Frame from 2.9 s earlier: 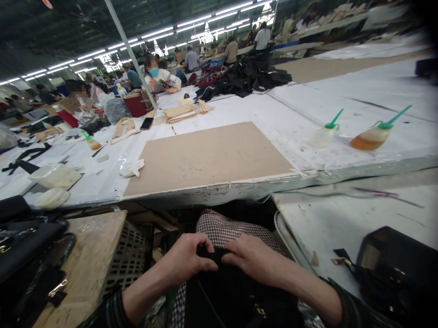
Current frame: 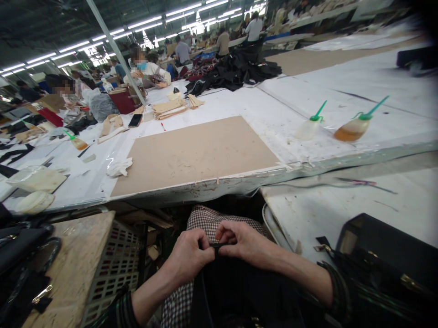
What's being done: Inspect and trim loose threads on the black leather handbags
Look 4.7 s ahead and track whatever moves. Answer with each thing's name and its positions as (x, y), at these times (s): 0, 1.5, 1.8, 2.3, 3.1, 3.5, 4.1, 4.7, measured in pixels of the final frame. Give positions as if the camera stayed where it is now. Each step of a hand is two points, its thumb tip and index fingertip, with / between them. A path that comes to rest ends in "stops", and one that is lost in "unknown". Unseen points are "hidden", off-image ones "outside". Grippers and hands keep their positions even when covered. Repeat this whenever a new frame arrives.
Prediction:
black handbag with gold hardware: (245, 293) (237, 300) (241, 300) (247, 302) (247, 302) (247, 303) (252, 306) (253, 301)
left hand: (211, 252)/(206, 254) (200, 258)/(192, 270) (199, 259)/(193, 269) (212, 263)/(211, 263) (213, 262)/(216, 259) (214, 263)/(217, 260) (229, 262)/(222, 262) (220, 259)/(224, 259)
right hand: (222, 253)/(217, 242) (214, 258)/(217, 264) (214, 261)/(219, 267) (229, 263)/(227, 269) (231, 267)/(226, 267) (230, 266)/(233, 271) (232, 264)/(242, 271) (241, 264)/(234, 263)

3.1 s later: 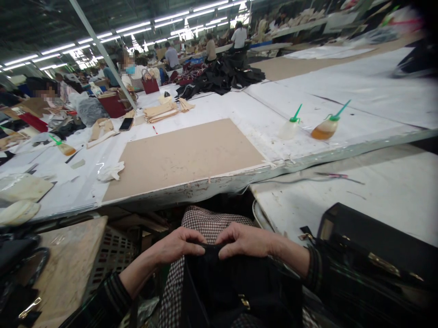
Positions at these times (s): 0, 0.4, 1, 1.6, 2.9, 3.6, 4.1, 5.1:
black handbag with gold hardware: (236, 287) (237, 287) (241, 289) (242, 286) (244, 286) (245, 288) stops
left hand: (205, 255)/(208, 252) (206, 255)/(209, 253) (220, 253)/(214, 254) (212, 251)/(216, 251) (206, 248)/(207, 249) (209, 246)/(208, 248) (210, 250)/(207, 250) (205, 252)/(206, 252)
right hand: (222, 257)/(218, 259) (221, 256)/(224, 261) (222, 255)/(232, 261) (231, 254)/(225, 255) (229, 252)/(223, 255) (231, 254)/(224, 257) (231, 251)/(222, 252) (214, 256)/(216, 257)

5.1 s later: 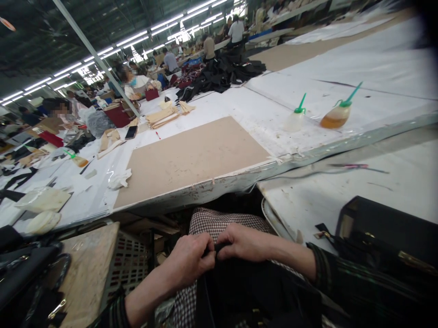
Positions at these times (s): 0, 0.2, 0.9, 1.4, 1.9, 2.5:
black handbag with gold hardware: (253, 294) (252, 295) (250, 296) (240, 292) (236, 290) (244, 280)
left hand: (211, 255)/(212, 255) (211, 257)/(211, 255) (213, 256)/(211, 247) (202, 257)/(209, 259) (202, 254)/(201, 256) (213, 264)/(213, 241)
right hand: (220, 259)/(222, 260) (221, 257)/(222, 260) (224, 258)/(233, 261) (220, 256)/(217, 259) (204, 255)/(215, 257) (233, 252)/(230, 256)

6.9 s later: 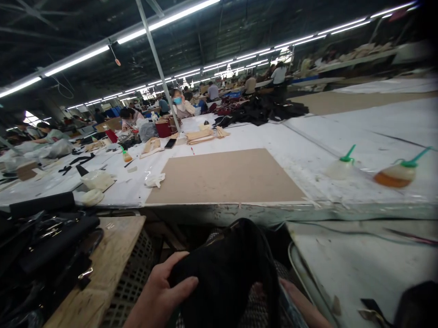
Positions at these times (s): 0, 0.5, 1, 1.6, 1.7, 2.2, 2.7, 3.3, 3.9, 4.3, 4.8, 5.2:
black handbag with gold hardware: (229, 273) (230, 286) (203, 284) (204, 280) (204, 280) (213, 282) (214, 285) (214, 295) (216, 283) (226, 284) (241, 291) (245, 283)
left hand: (197, 278)/(197, 261) (202, 291)/(202, 274) (174, 270)/(178, 266) (181, 270)/(183, 270) (182, 268)/(184, 270) (187, 265)/(186, 277) (194, 260)/(196, 264) (179, 274)/(178, 286) (220, 261)/(222, 254) (225, 258)/(228, 258) (218, 277)/(233, 265) (229, 260)/(235, 252)

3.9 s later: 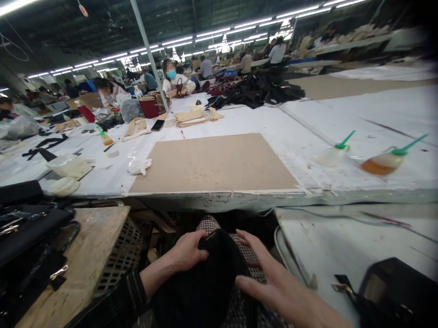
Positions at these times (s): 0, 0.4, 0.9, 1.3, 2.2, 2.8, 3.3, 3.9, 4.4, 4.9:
black handbag with gold hardware: (205, 281) (215, 282) (232, 290) (236, 282) (237, 285) (242, 291) (244, 290) (248, 305) (242, 303) (241, 291)
left hand: (210, 255)/(212, 247) (216, 253)/(218, 252) (208, 278)/(224, 262) (220, 258)/(226, 248) (226, 266)/(225, 267) (233, 268)/(233, 270) (232, 269)/(233, 272) (259, 282)/(268, 297) (244, 286)/(233, 288) (229, 259)/(225, 256)
right hand: (237, 273)/(235, 231) (267, 273)/(255, 237) (276, 286)/(253, 250) (261, 266)/(258, 267) (267, 266)/(263, 267) (268, 294)/(263, 288) (277, 290)/(268, 286) (281, 295)/(278, 281) (272, 298)/(267, 272) (274, 277)/(271, 279)

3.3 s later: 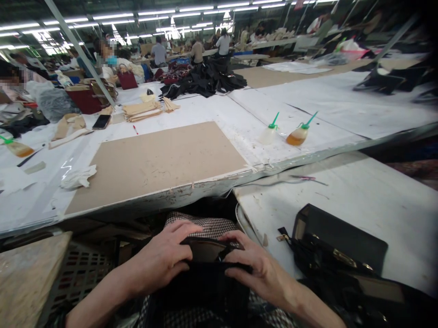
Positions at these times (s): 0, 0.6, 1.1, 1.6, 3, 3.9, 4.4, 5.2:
black handbag with gold hardware: (202, 284) (207, 296) (203, 295) (202, 284) (207, 281) (207, 279) (208, 286) (205, 291)
left hand: (190, 267)/(191, 270) (216, 269)/(224, 279) (204, 277)/(194, 283) (190, 254)/(186, 252) (196, 245)/(190, 253) (194, 243)/(187, 248) (195, 247)/(188, 252) (194, 251)/(187, 256)
right hand: (231, 269)/(224, 269) (235, 272)/(231, 261) (229, 277)/(223, 255) (228, 258)/(227, 260) (231, 252)/(228, 265) (230, 249)/(231, 264) (213, 249)/(222, 262) (236, 257)/(221, 255)

